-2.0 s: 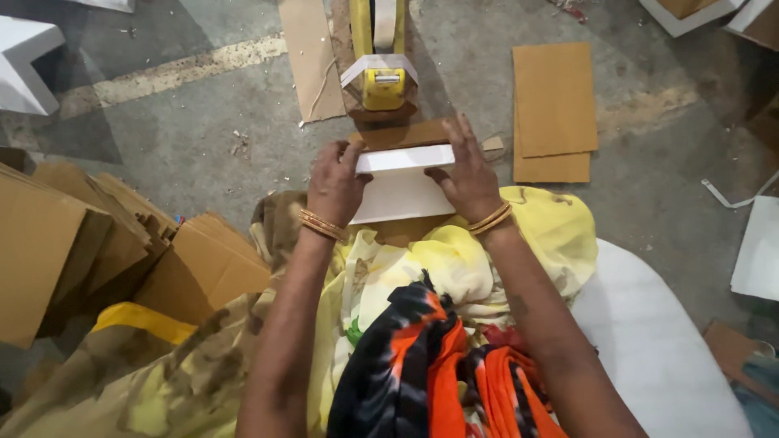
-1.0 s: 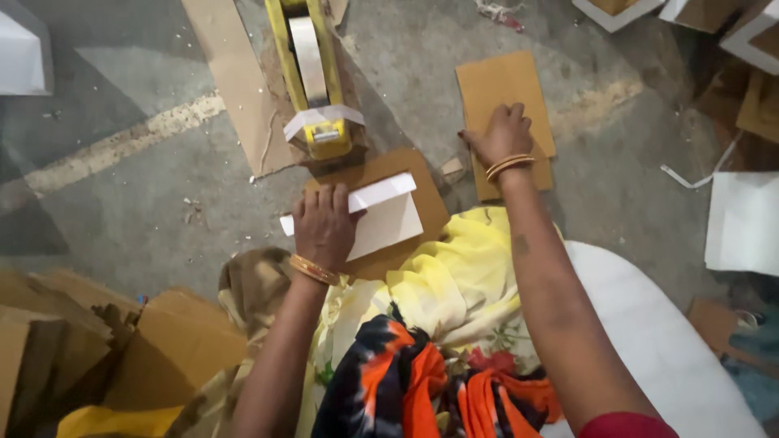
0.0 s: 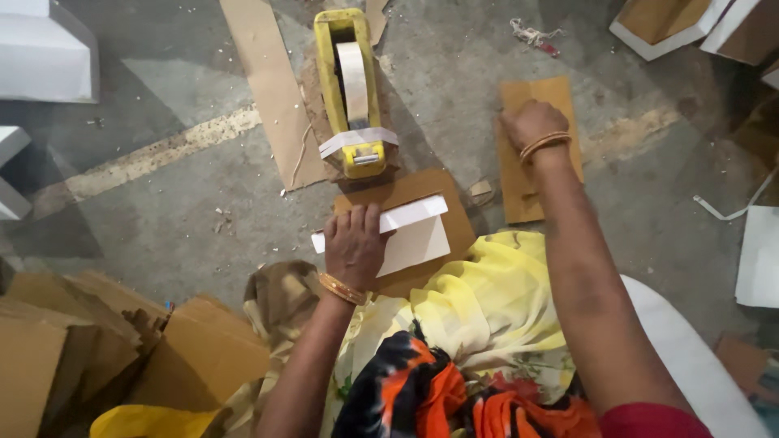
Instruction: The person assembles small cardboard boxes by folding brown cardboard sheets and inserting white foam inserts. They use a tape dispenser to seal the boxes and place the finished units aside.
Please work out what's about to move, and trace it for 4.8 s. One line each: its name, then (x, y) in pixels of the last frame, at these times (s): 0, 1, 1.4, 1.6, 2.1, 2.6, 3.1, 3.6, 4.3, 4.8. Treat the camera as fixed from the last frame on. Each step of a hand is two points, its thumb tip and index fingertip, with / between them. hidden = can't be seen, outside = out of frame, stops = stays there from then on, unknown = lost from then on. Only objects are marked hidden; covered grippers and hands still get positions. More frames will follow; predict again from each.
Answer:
white foam insert with cardboard backing: (397, 232) (399, 210) (400, 203) (394, 209) (390, 209) (387, 218) (382, 217) (347, 223) stops
creased brown cardboard sheet: (540, 134) (380, 277) (385, 262) (378, 267) (377, 266) (392, 264) (388, 266) (367, 274) (367, 273) (364, 260)
flat brown cardboard sheet: (528, 201) (520, 172) stops
left hand: (391, 231)/(375, 204) (373, 204)/(370, 196) (374, 216)/(379, 192) (377, 227)/(383, 192) (380, 226)/(385, 192) (367, 227)/(368, 203) (367, 228)/(367, 204) (352, 236)/(346, 203) (349, 224)/(349, 201) (350, 224)/(350, 197)
right hand: (505, 112)/(527, 117) (401, 291)/(383, 282) (408, 283)/(394, 273) (407, 286)/(392, 275) (406, 285)/(389, 265) (434, 246)/(426, 236) (417, 215)/(426, 179) (375, 221)/(384, 182) (389, 212)/(391, 186) (368, 118)/(364, 126)

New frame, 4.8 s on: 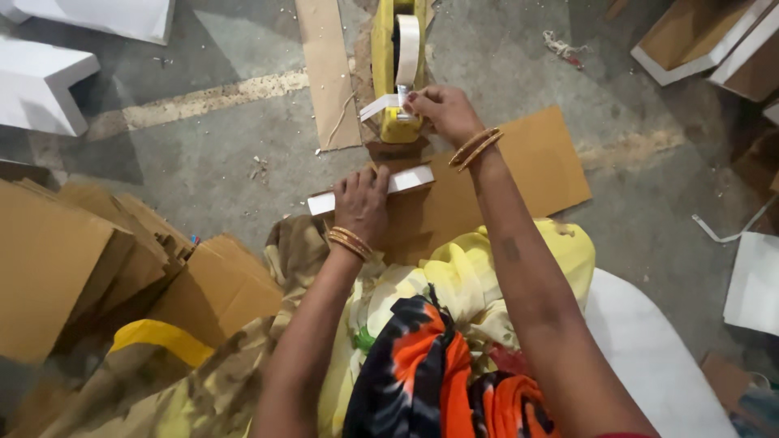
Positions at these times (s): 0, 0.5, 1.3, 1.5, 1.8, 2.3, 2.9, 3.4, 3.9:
white foam insert with cardboard backing: (375, 190) (376, 183) (379, 174) (380, 177) (375, 181) (381, 184) (388, 233) (389, 234) (400, 209)
creased brown cardboard sheet: (394, 221) (394, 218) (396, 210) (396, 212) (393, 214) (396, 219) (405, 263) (405, 263) (406, 244)
left hand: (379, 194)/(384, 168) (384, 184)/(389, 163) (382, 182)/(395, 153) (382, 182)/(394, 153) (383, 187)/(396, 160) (390, 185)/(401, 165) (400, 236)/(412, 214) (400, 236)/(412, 213) (407, 210)/(415, 191)
right hand: (415, 96)/(409, 104) (422, 199)/(420, 198) (438, 180)/(452, 134) (420, 165)/(435, 114) (410, 166)/(427, 109) (417, 156)/(428, 109) (424, 203)/(434, 165) (426, 212)/(435, 178) (454, 226)/(447, 194)

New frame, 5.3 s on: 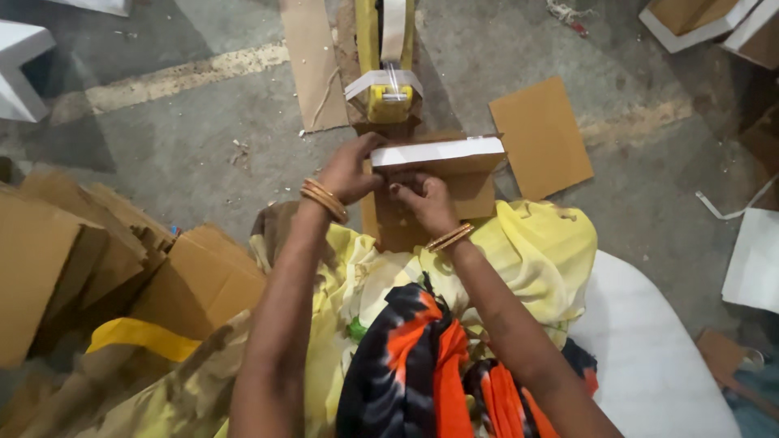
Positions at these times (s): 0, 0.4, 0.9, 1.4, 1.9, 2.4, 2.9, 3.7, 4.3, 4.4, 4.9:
white foam insert with cardboard backing: (436, 152) (437, 151) (443, 155) (442, 192) (440, 181) (440, 183) (439, 185) (440, 185) (436, 191) (436, 189) (442, 181)
creased brown cardboard sheet: (448, 186) (450, 187) (430, 196) (431, 224) (437, 216) (437, 218) (436, 220) (432, 221) (425, 230) (425, 227) (425, 220)
left hand: (380, 178)/(384, 140) (400, 175)/(390, 151) (385, 183)/(381, 146) (388, 215)/(390, 184) (388, 214)/(378, 191) (388, 215)/(374, 195) (388, 217)/(374, 198) (386, 217)/(374, 190) (412, 213)/(384, 165) (411, 214)/(383, 165) (392, 199)/(369, 149)
right hand: (399, 189)/(394, 184) (399, 194)/(395, 188) (405, 129)/(424, 76) (393, 170)/(392, 147) (387, 177)/(385, 167) (391, 183)/(391, 177) (391, 185)/(393, 179) (389, 164)/(392, 144) (436, 212)/(419, 179) (435, 211)/(420, 180) (451, 192)/(442, 163)

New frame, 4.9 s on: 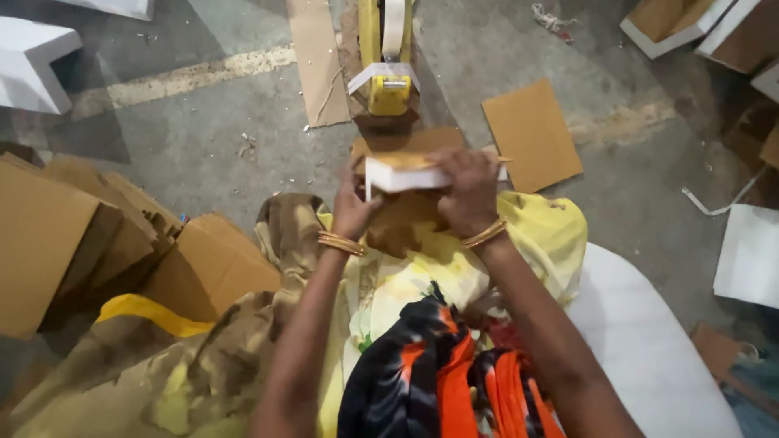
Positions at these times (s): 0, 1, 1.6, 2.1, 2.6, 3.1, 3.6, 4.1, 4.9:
white foam insert with cardboard backing: (435, 178) (373, 162) (371, 160) (372, 165) (370, 160) (379, 183) (394, 195) (392, 190) (432, 170)
creased brown cardboard sheet: (420, 214) (390, 191) (386, 192) (389, 196) (386, 191) (394, 211) (395, 224) (398, 221) (427, 201)
left hand: (388, 197)/(367, 150) (367, 168)/(366, 147) (369, 167)/(368, 152) (367, 174)/(371, 153) (366, 167)/(372, 147) (377, 187)/(383, 168) (391, 199)/(398, 184) (391, 193)/(396, 178) (376, 188)/(382, 162)
right hand: (443, 187)/(433, 159) (408, 77)/(403, 86) (416, 185)/(414, 178) (425, 160)/(432, 144) (403, 124)/(408, 79) (414, 157)/(415, 124) (427, 194)/(418, 173) (428, 204)/(419, 176) (437, 92)/(429, 94)

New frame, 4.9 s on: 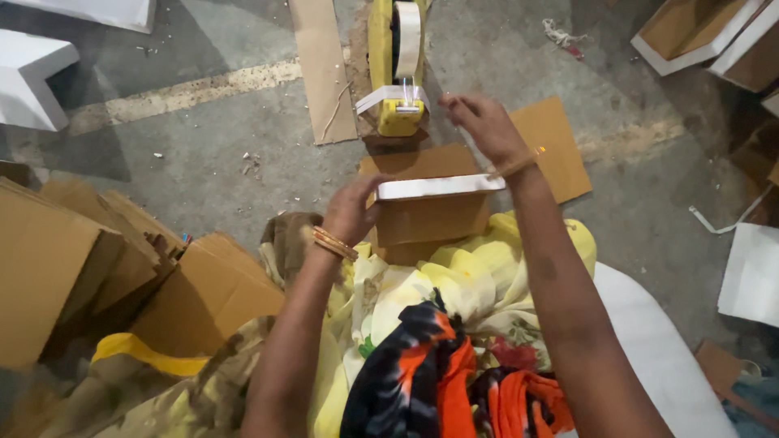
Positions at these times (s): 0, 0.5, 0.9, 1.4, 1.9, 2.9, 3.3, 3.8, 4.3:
white foam insert with cardboard backing: (439, 186) (451, 178) (451, 179) (451, 178) (453, 168) (447, 205) (452, 210) (446, 206) (443, 175)
creased brown cardboard sheet: (433, 219) (446, 209) (451, 210) (444, 209) (440, 210) (438, 239) (441, 243) (436, 241) (436, 214)
left hand: (381, 204)/(387, 177) (388, 195)/(395, 170) (402, 202)/(404, 175) (407, 197)/(396, 173) (388, 195)/(390, 163) (404, 230)/(406, 195) (400, 223)/(399, 202) (391, 225)/(391, 199) (401, 195)/(399, 171)
right hand: (449, 106)/(439, 105) (412, 210)/(409, 204) (409, 213)/(404, 205) (417, 210)/(424, 201) (409, 137)/(420, 100) (407, 188)/(411, 180) (392, 189)/(393, 176) (444, 231)/(435, 195) (449, 205)/(433, 176)

